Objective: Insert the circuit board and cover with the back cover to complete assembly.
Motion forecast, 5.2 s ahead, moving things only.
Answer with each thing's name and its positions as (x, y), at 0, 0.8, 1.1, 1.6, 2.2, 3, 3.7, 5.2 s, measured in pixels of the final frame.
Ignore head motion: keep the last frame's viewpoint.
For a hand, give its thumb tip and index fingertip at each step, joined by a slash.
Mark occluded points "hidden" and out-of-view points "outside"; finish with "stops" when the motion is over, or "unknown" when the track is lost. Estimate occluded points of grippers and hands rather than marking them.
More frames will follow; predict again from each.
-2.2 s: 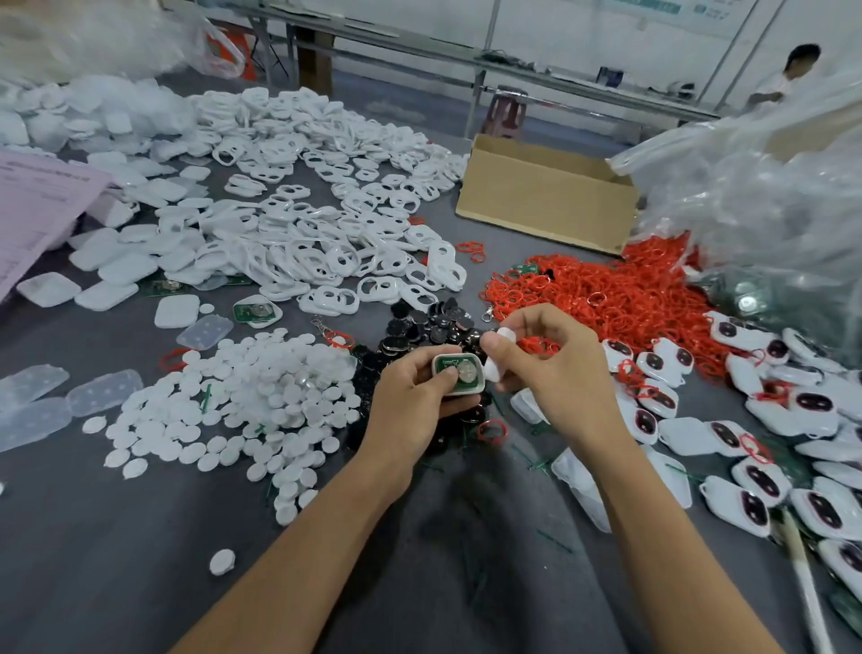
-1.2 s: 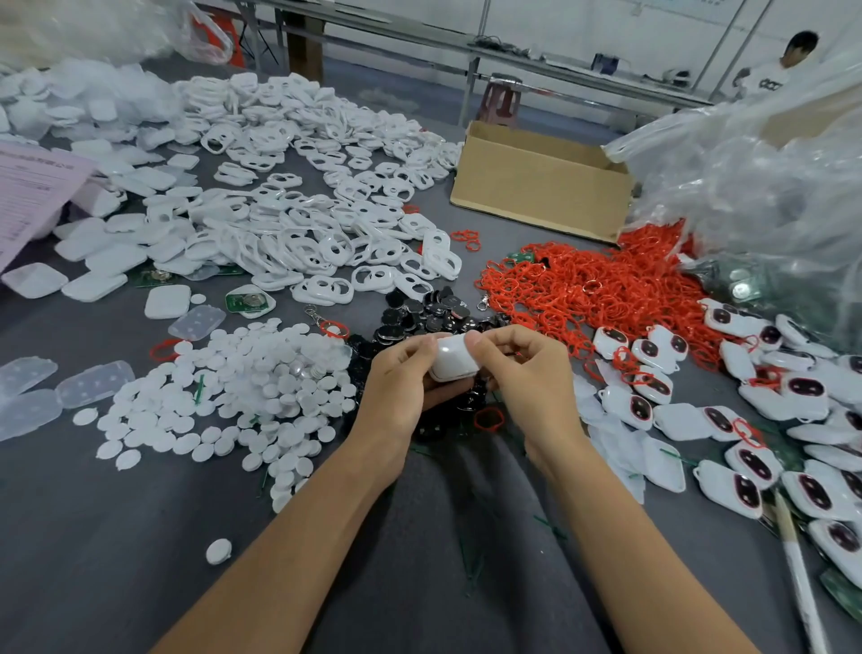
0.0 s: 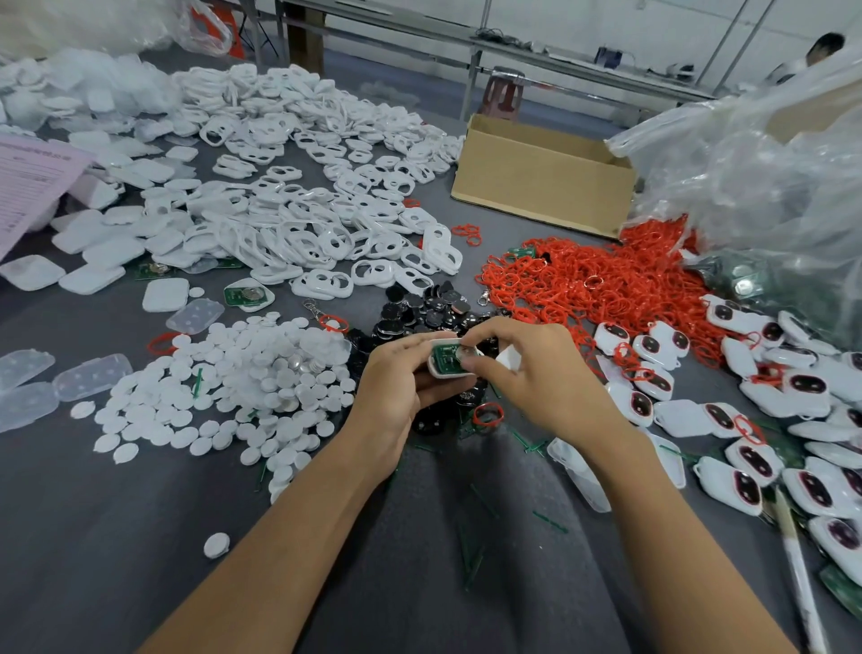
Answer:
white back cover: (509, 359) (511, 342) (524, 348) (499, 358) (495, 359) (499, 328) (491, 341) (460, 351)
left hand: (433, 342)/(463, 342) (433, 341)/(462, 340) (434, 336)/(462, 340) (421, 327)/(459, 340) (422, 328)/(461, 339) (455, 365)/(463, 341) stops
right hand: (460, 355)/(462, 345) (505, 309)/(481, 304) (515, 312)/(502, 329) (458, 354)/(456, 341) (457, 349)/(458, 338) (511, 309)/(494, 308) (499, 319)/(482, 320) (466, 346)/(464, 347)

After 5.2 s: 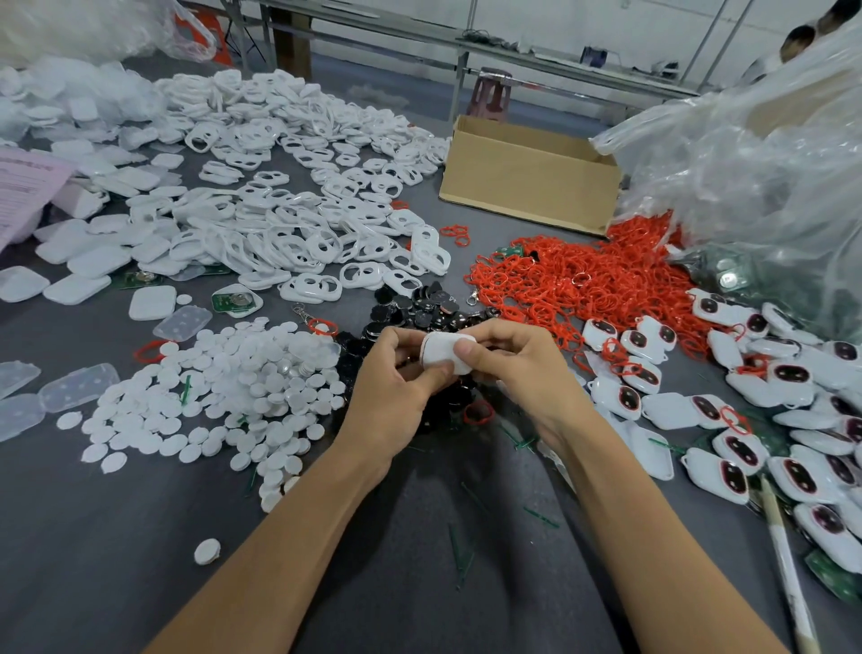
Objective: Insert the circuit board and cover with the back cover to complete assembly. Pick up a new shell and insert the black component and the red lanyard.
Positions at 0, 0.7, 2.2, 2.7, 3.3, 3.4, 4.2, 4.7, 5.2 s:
white shell with green circuit board: (446, 359) (452, 364) (449, 353) (456, 351) (631, 346) (781, 315) hidden hidden hidden
white shell with oval opening: (401, 282) (401, 282) (401, 282) (401, 282) (401, 282) (401, 282) (401, 282) (413, 282) (439, 261)
left hand: (448, 361)/(435, 341) (444, 341)/(458, 332) (442, 346)/(452, 325) (445, 345)/(455, 321) (444, 337)/(460, 337) (446, 343)/(461, 342) (460, 348)/(474, 335) (395, 278)/(423, 271) (445, 275)/(442, 258)
right hand: (454, 345)/(451, 346) (454, 348)/(459, 353) (454, 364)/(437, 331) (458, 361)/(445, 325) (640, 357)/(627, 335) (780, 324)/(784, 305) (496, 354)/(480, 344) (503, 351)/(487, 339) (535, 345)/(530, 333)

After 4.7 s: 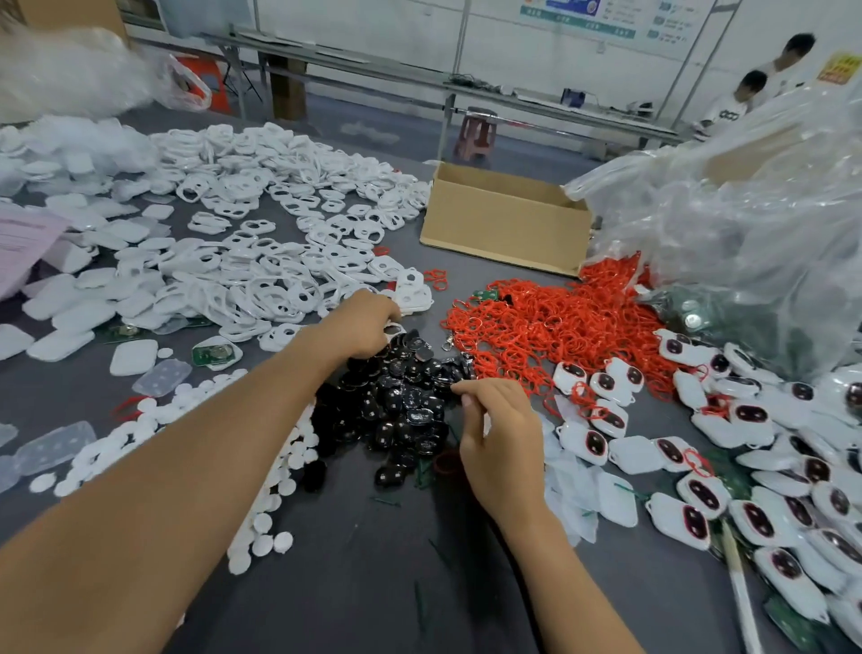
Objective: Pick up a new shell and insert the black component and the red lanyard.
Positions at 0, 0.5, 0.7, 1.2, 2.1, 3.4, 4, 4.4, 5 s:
white shell with oval opening: (391, 329) (411, 314) (454, 393) (436, 426) (411, 416) (416, 419) (411, 414) (427, 404) (440, 417)
red oval ring: hidden (507, 397) (501, 402) (487, 375) (439, 390) (445, 387) (438, 403) (461, 387) (439, 401)
left hand: (373, 326)/(400, 317) (417, 326)/(414, 310) (458, 393)/(472, 362) (452, 407)/(457, 381) (429, 387)/(434, 389) (438, 396)/(441, 400) (433, 398)/(435, 404) (434, 407)/(422, 349) (435, 407)/(444, 393)
right hand: (473, 399)/(456, 388) (506, 391)/(501, 379) (510, 393)/(503, 390) (500, 370)/(489, 361) (455, 392)/(444, 379) (451, 387)/(455, 386) (441, 400)/(442, 396) (480, 378)/(465, 371) (459, 390)/(444, 387)

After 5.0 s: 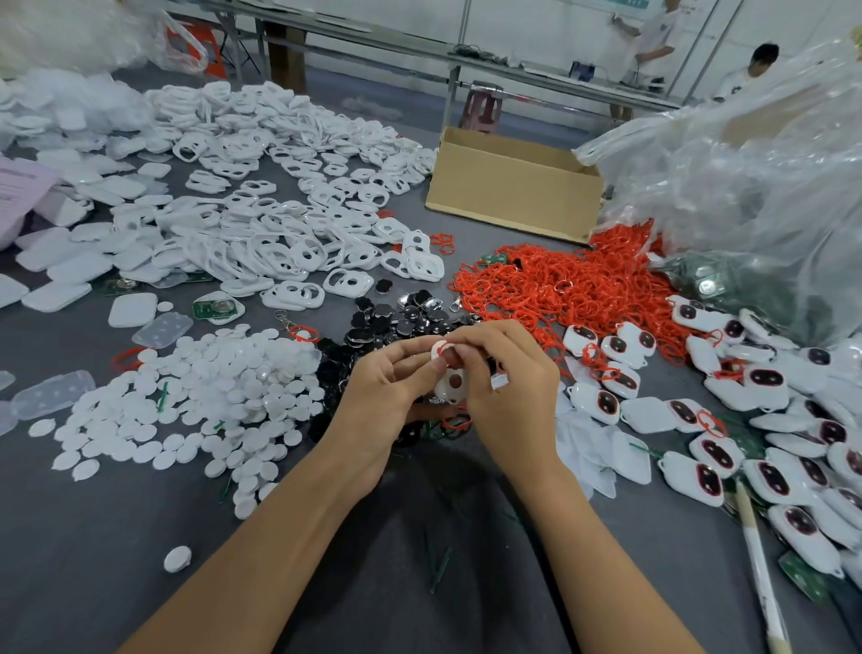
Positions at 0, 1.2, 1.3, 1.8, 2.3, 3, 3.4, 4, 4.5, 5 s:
left hand: (445, 360)/(453, 346) (443, 360)/(458, 359) (441, 354)/(459, 357) (441, 362)/(455, 357) (449, 365)/(449, 363) stops

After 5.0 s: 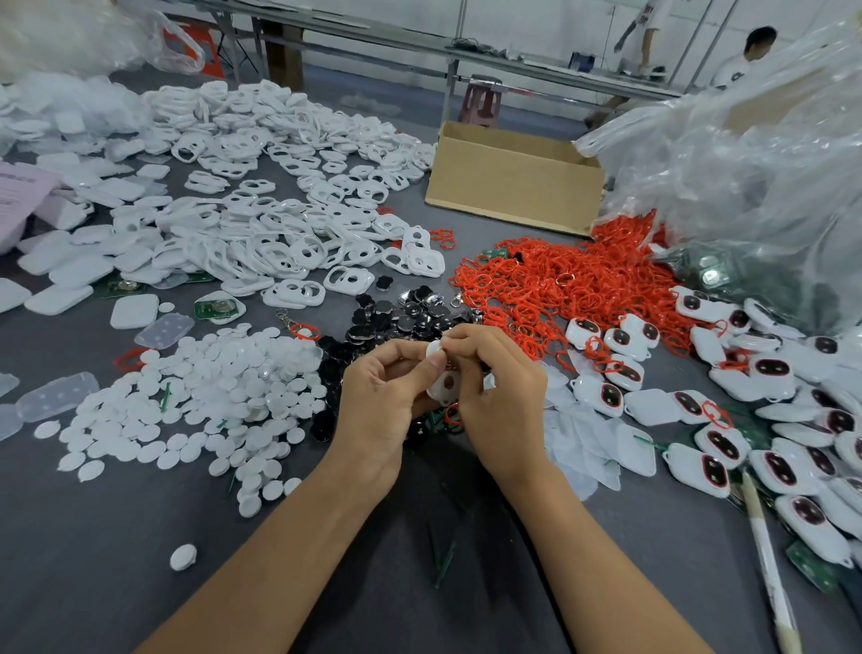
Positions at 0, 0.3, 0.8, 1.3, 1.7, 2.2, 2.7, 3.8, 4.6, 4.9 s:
left hand: (448, 356)/(447, 354) (450, 361)/(449, 361) (448, 353)/(464, 360) (448, 353)/(456, 365) (449, 360)/(447, 370) (440, 356)/(452, 366) (427, 348)/(451, 359) (434, 356)/(456, 360) stops
right hand: (469, 354)/(450, 349) (479, 358)/(454, 344) (478, 354)/(456, 342) (466, 356)/(447, 347) (469, 354)/(448, 349) (460, 359)/(447, 360) (442, 364)/(434, 340) (462, 350)/(449, 350) (452, 359)/(443, 356) (457, 355)/(447, 353)

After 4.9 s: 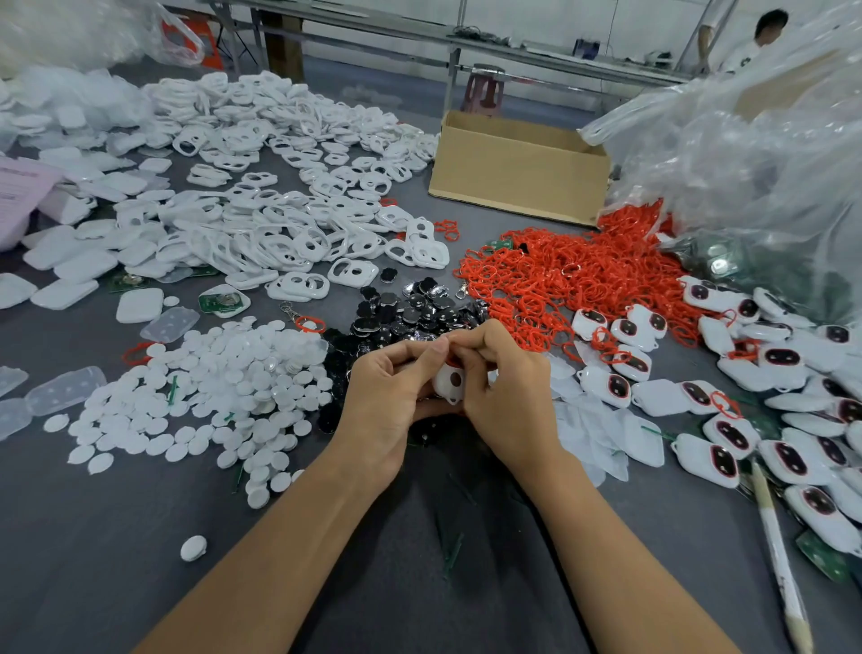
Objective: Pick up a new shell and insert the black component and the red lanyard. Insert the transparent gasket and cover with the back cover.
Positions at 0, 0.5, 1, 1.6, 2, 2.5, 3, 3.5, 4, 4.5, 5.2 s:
white shell with oval opening: (448, 375) (443, 375) (451, 362) (445, 358) (442, 356) (393, 331) (414, 338) (430, 349) (435, 351) (445, 357) (440, 359)
red oval ring: (453, 361) hidden hidden (448, 343) (443, 341) (394, 319) (415, 327) (431, 338) (438, 341) (446, 348) (441, 349)
black oval insert: hidden hidden hidden hidden hidden hidden (467, 331) (465, 334) (466, 338) (449, 350) (442, 351)
left hand: (444, 344)/(457, 353) (439, 345)/(448, 350) (450, 346)/(461, 344) (445, 345)/(454, 334) (438, 344)/(448, 331) (387, 318)/(397, 313) (406, 323)/(418, 319) (423, 334)/(439, 328) (431, 337)/(444, 326) (440, 344)/(448, 330) (438, 347)/(441, 336)
right hand: (464, 347)/(453, 344) (453, 353)/(444, 347) (457, 354)/(452, 332) (454, 346)/(441, 336) (453, 341)/(438, 335) (467, 378)/(444, 373) (475, 343)/(463, 322) (475, 342)/(462, 318) (467, 347)/(469, 319) (458, 351)/(457, 337) (447, 349)/(453, 321)

